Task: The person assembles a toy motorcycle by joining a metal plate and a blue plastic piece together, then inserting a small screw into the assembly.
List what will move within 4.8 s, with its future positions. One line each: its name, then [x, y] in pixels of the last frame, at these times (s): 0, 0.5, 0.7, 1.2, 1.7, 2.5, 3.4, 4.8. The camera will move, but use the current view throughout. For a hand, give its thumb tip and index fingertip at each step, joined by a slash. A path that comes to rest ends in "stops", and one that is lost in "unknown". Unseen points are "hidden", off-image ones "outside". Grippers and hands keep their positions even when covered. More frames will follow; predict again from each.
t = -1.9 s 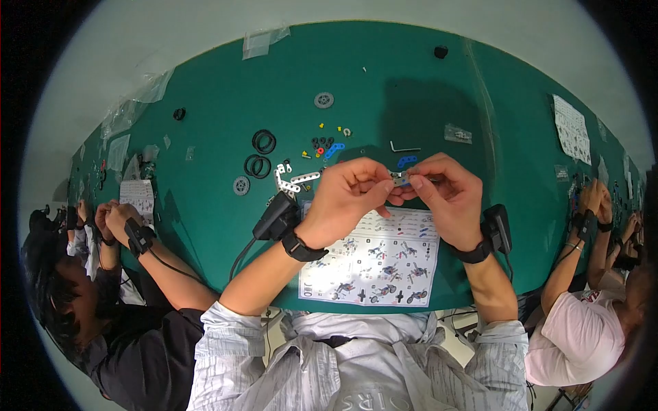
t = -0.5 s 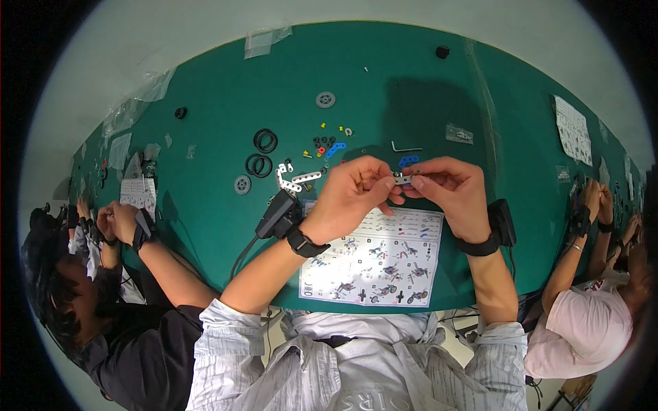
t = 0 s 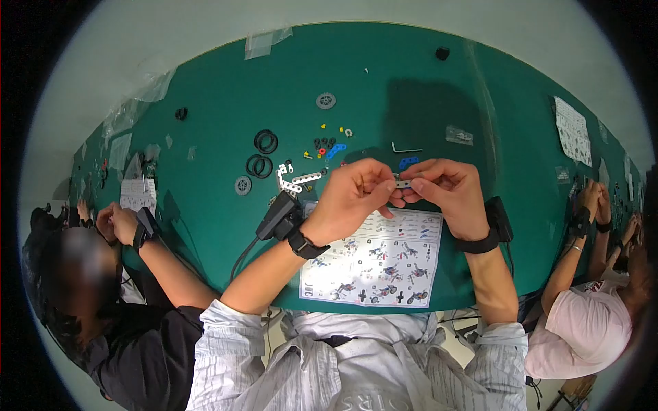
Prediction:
metal plate and blue plastic assembly: [402, 183] [405, 183] [404, 181] [404, 180] [408, 178] [411, 180] [445, 154] [453, 151]
left hand: [391, 184]/[395, 184] [393, 184]/[396, 181] [393, 182]/[396, 179] [391, 181]/[394, 176] [392, 189]/[394, 173] [394, 187]/[395, 176] [403, 198]/[404, 190] [412, 180]/[416, 173]
right hand: [416, 182]/[413, 180] [416, 183]/[417, 184] [416, 182]/[417, 183] [418, 177]/[418, 181] [422, 172]/[421, 178] [422, 174]/[421, 179] [459, 153]/[457, 158] [466, 150]/[465, 150]

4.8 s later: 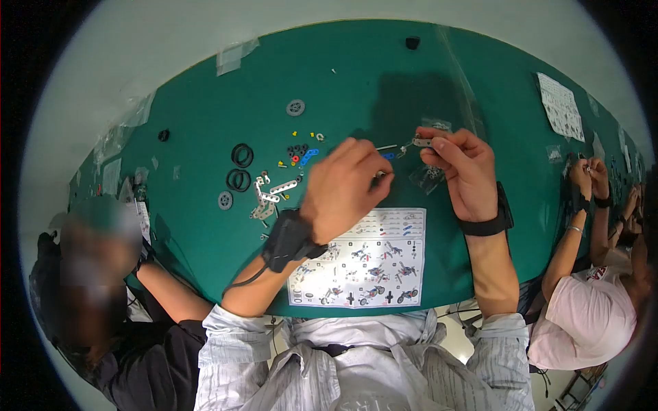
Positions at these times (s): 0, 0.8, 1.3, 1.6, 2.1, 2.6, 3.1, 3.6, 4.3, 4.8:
metal plate and blue plastic assembly: [424, 143] [399, 162] [402, 157] [402, 156] [406, 158] [403, 162] [403, 165] stops
left hand: [385, 178]/[387, 171] [381, 172]/[382, 164] [379, 175]/[379, 159] [379, 174]/[380, 159] [379, 176]/[379, 159] [381, 181]/[380, 165] [385, 185]/[386, 170] [384, 182]/[385, 165] [386, 182]/[386, 169] [388, 183]/[381, 171]
right hand: [438, 141]/[436, 140] [410, 164]/[412, 165] [419, 163]/[420, 165] [420, 162]/[423, 164] [425, 160]/[427, 165] [420, 162]/[424, 168] [422, 164]/[423, 170] [415, 169]/[421, 172] [416, 173]/[420, 173] [416, 179]/[421, 176]

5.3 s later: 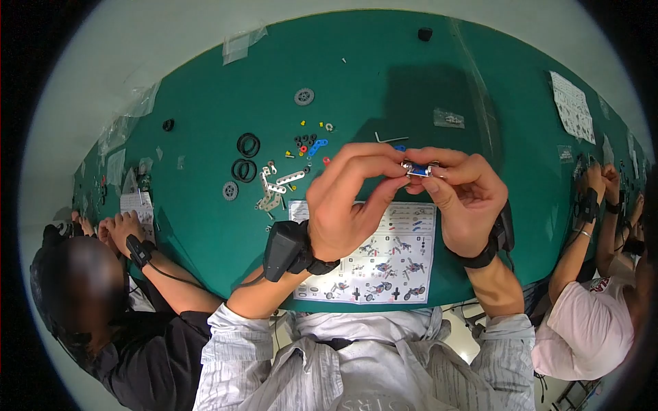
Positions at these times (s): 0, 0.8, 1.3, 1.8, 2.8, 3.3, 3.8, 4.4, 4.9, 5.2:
metal plate and blue plastic assembly: [418, 170] [416, 182] [413, 183] [409, 174] [406, 179] stops
left hand: [395, 181]/[393, 167] [392, 188]/[392, 174] [387, 191]/[393, 176] [386, 181]/[391, 168] [387, 193]/[386, 179] [387, 196]/[385, 180] [390, 198]/[387, 183] [392, 193]/[384, 182] [393, 193]/[384, 177] [392, 190]/[387, 168]
right hand: [427, 185]/[436, 175] [412, 200]/[432, 195] [408, 199]/[424, 196] [409, 189]/[420, 182] [412, 192]/[424, 184] [407, 192]/[420, 182] [409, 197]/[409, 185] [409, 196]/[412, 184] stops

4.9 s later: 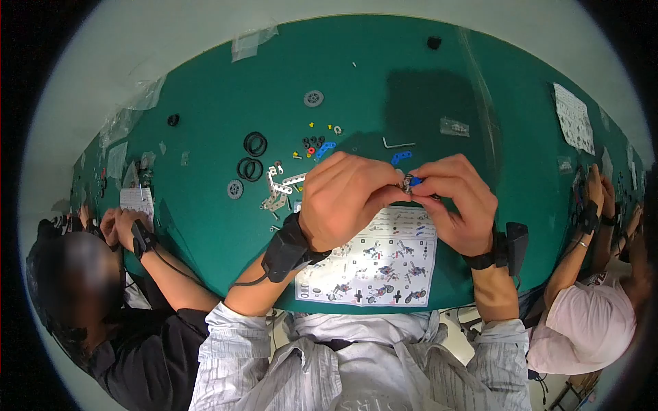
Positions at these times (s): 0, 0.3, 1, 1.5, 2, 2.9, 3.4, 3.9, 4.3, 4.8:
left hand: [402, 197]/[396, 182] [402, 195]/[398, 173] [401, 200]/[400, 181] [404, 201]/[400, 190] [398, 197]/[394, 186] [393, 190]/[389, 179] [396, 200]/[393, 189] [399, 204]/[397, 193] [393, 207]/[401, 192] [390, 199]/[394, 191]
right hand: [417, 199]/[423, 188] [417, 196]/[424, 185] [416, 198]/[421, 189] [418, 195]/[421, 188] [417, 196]/[429, 185] [425, 192]/[434, 183] [428, 196]/[437, 188] [427, 200]/[436, 195] [427, 199]/[433, 194] [423, 207]/[425, 195]

